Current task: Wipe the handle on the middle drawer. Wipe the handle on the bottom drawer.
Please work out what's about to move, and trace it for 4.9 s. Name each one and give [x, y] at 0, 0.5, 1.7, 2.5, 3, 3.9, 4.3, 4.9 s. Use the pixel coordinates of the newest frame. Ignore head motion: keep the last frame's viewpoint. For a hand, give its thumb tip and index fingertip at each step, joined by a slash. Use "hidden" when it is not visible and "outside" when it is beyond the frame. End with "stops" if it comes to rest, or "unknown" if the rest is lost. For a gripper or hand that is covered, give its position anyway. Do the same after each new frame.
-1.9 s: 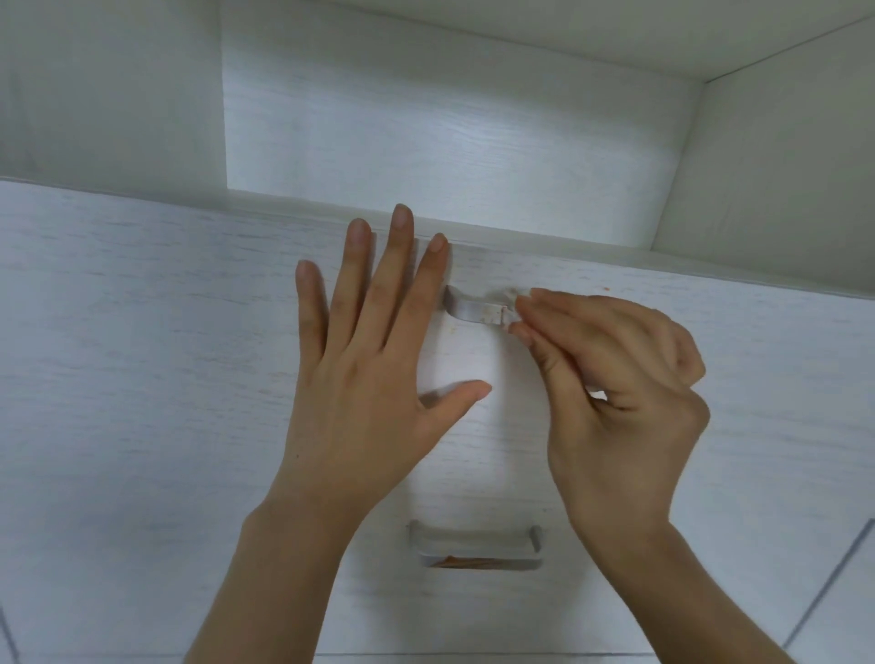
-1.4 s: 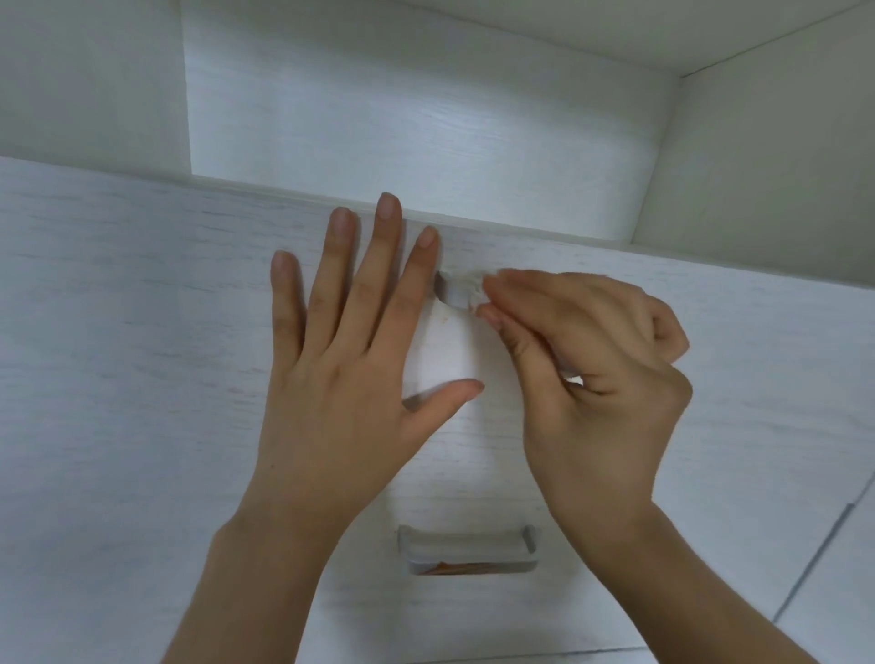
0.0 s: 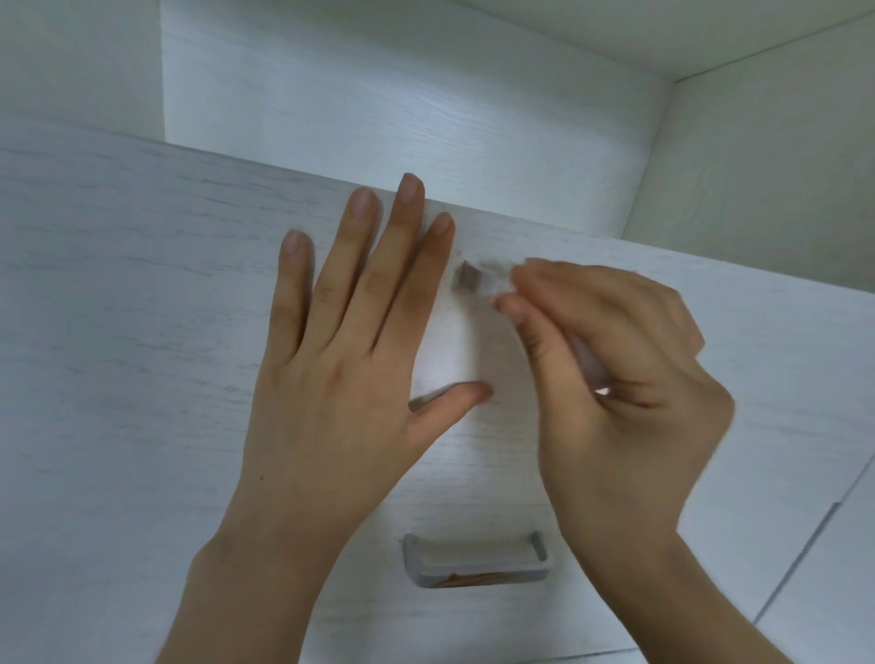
white tissue wipe: [498, 281] [520, 284] [547, 294] [646, 349] [633, 352] [577, 493] [576, 608] [550, 597]
left hand: [482, 360]/[418, 205] [483, 363]/[414, 206] [485, 361]/[414, 202] [486, 366]/[417, 216] [483, 366]/[423, 219] [408, 532]/[378, 434] [429, 590]/[382, 498] [429, 579]/[381, 496]
right hand: [517, 290]/[520, 269] [543, 295]/[552, 270] [563, 304]/[572, 287] [665, 309]/[688, 283] [647, 315]/[672, 285] [577, 461]/[592, 438] [580, 580]/[585, 565] [562, 569]/[565, 555]

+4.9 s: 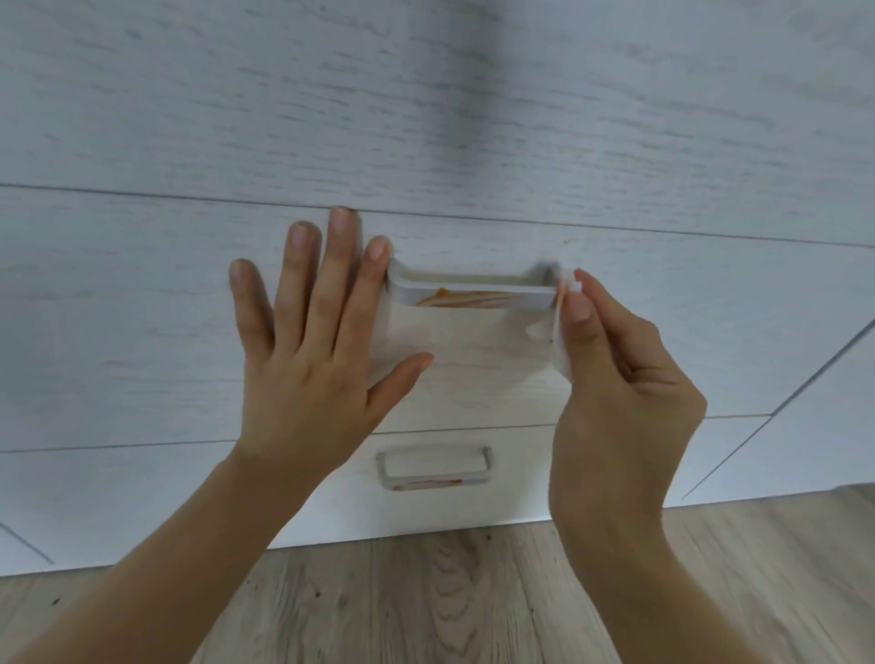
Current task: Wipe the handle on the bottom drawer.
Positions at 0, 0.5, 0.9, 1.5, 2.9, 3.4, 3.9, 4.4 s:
white tissue wipe: [562, 322] [575, 316] [551, 294] [522, 291] [522, 290] [515, 294] [515, 290] [539, 282]
right hand: [580, 291]/[585, 273] [589, 287]/[608, 267] [567, 301]/[588, 267] [543, 291]/[541, 274] [530, 298]/[539, 280] [534, 285]/[530, 257] [529, 287]/[521, 259] [537, 282]/[549, 257]

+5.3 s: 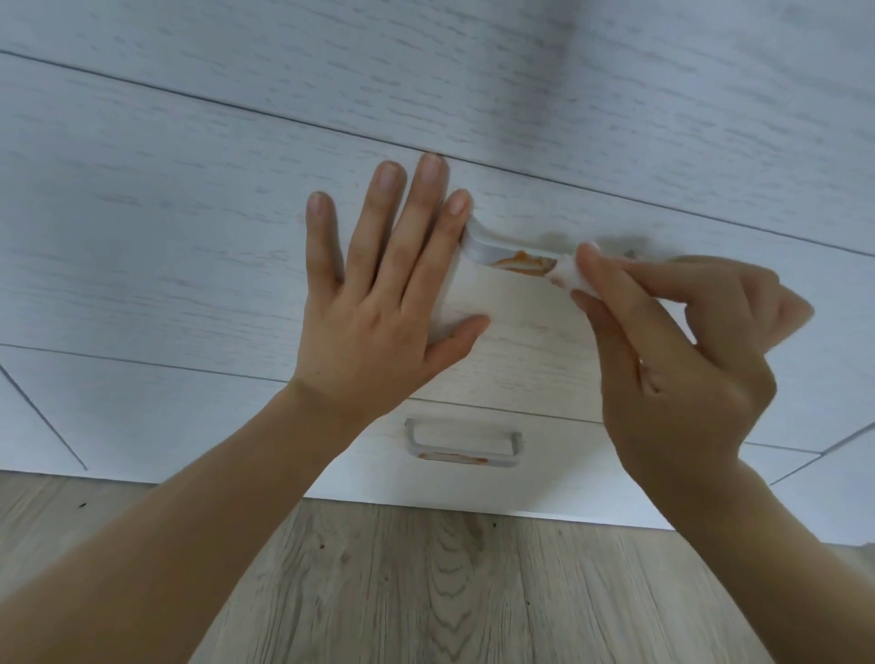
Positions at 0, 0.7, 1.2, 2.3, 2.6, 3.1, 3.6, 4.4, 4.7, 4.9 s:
white tissue wipe: [570, 272] [543, 248] [527, 249] [497, 241] [495, 237] [512, 246] [472, 222] [620, 301] [647, 290] [640, 314]
left hand: [482, 294]/[439, 180] [483, 294]/[440, 181] [484, 292]/[441, 177] [460, 286]/[422, 179] [458, 288]/[406, 175] [459, 292]/[409, 179] [457, 291]/[409, 178] [449, 290]/[403, 179] stops
right hand: [589, 263]/[593, 239] [561, 248]/[585, 220] [543, 251]/[549, 233] [508, 248]/[510, 227] [504, 244]/[504, 224] [519, 245]/[539, 211] [504, 218]/[504, 189] [636, 264]/[656, 252] [663, 258]/[655, 243] [657, 277]/[661, 256]

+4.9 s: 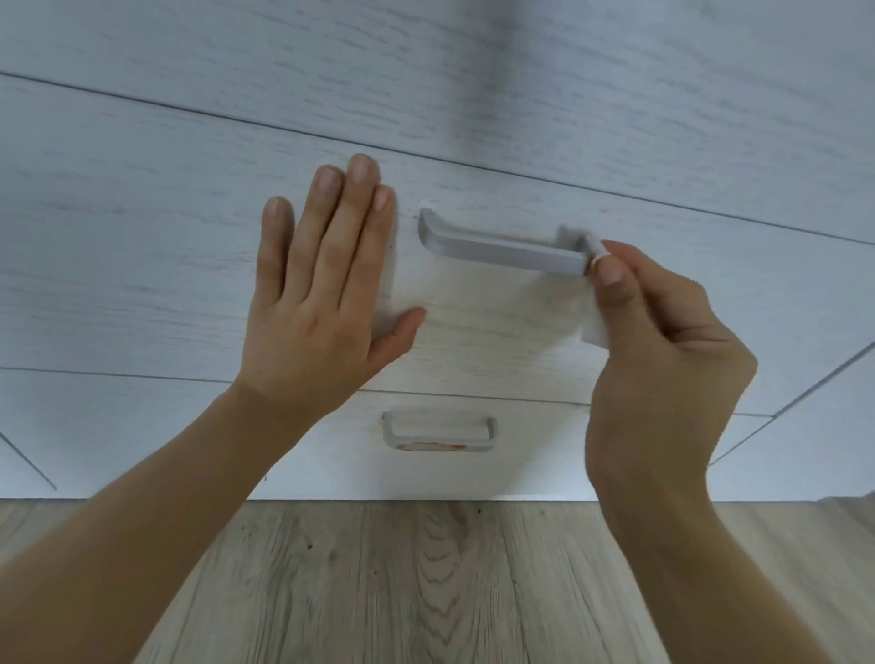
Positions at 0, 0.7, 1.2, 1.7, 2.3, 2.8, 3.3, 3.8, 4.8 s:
white tissue wipe: [595, 294] [514, 468] [495, 434] [466, 480] [463, 441] [463, 442] [442, 441] [451, 441] [435, 444]
left hand: [415, 279]/[357, 175] [370, 451]/[351, 372] [379, 443]/[351, 373] [381, 441]/[351, 374] [375, 441]/[352, 374] stops
right hand: [609, 258]/[610, 239] [517, 444]/[517, 441] [499, 440]/[505, 426] [469, 453]/[476, 453] [460, 449]/[475, 433] [467, 452]/[478, 434] [439, 450]/[452, 428] [464, 440]/[461, 418] [436, 450]/[442, 414]

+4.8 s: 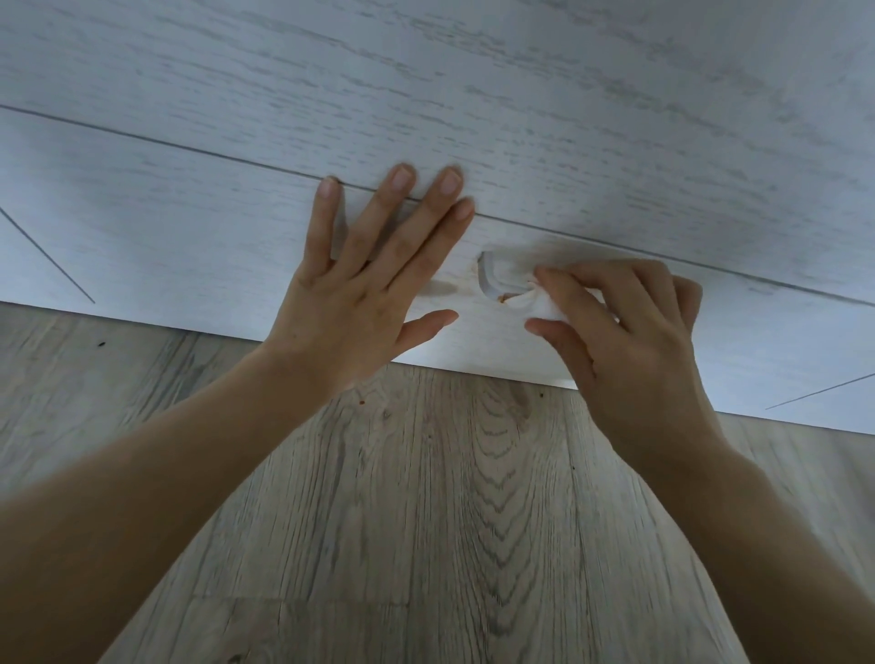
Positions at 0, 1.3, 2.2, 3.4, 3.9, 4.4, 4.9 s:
white tissue wipe: [539, 304] [537, 292] [492, 277] [484, 273] [562, 299] [640, 296] [617, 310]
left hand: [455, 294]/[456, 193] [449, 292]/[454, 198] [453, 294]/[457, 198] [441, 293]/[454, 202] [437, 300]/[453, 205] [434, 297]/[448, 195] [431, 295]/[445, 189]
right hand: [540, 310]/[552, 267] [550, 294]/[553, 276] [499, 279]/[504, 263] [485, 265]/[484, 267] [560, 299]/[565, 290] [638, 297]/[643, 278] [605, 311]/[617, 291]

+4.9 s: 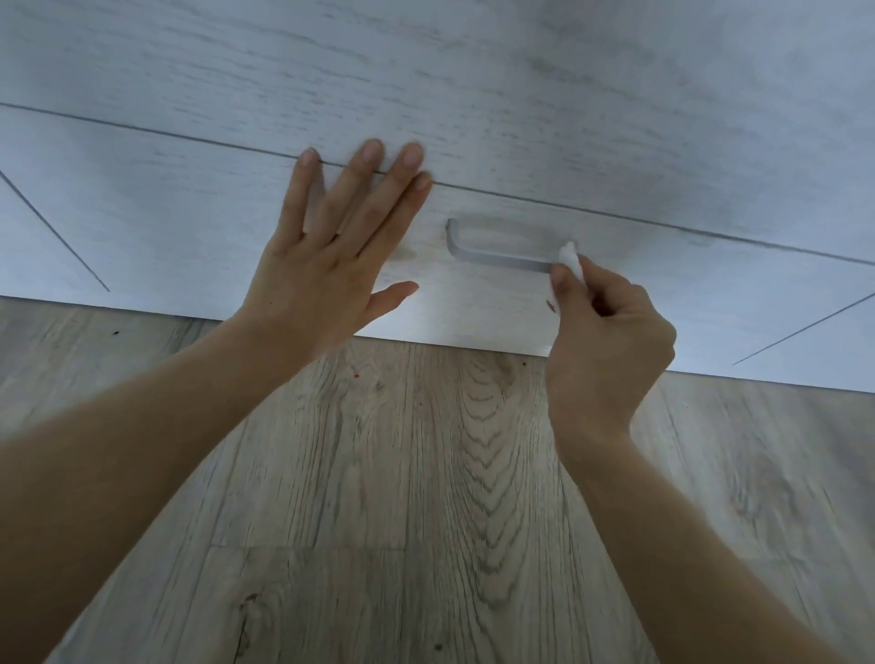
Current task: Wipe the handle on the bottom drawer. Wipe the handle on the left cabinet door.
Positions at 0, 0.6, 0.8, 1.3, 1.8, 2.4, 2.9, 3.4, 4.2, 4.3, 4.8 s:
white tissue wipe: [570, 263] [606, 115] hidden hidden hidden hidden hidden hidden hidden hidden hidden
left hand: [409, 263]/[412, 163] [313, 150]/outside unknown
right hand: [560, 264]/[570, 247] [565, 83]/[540, 99] unknown

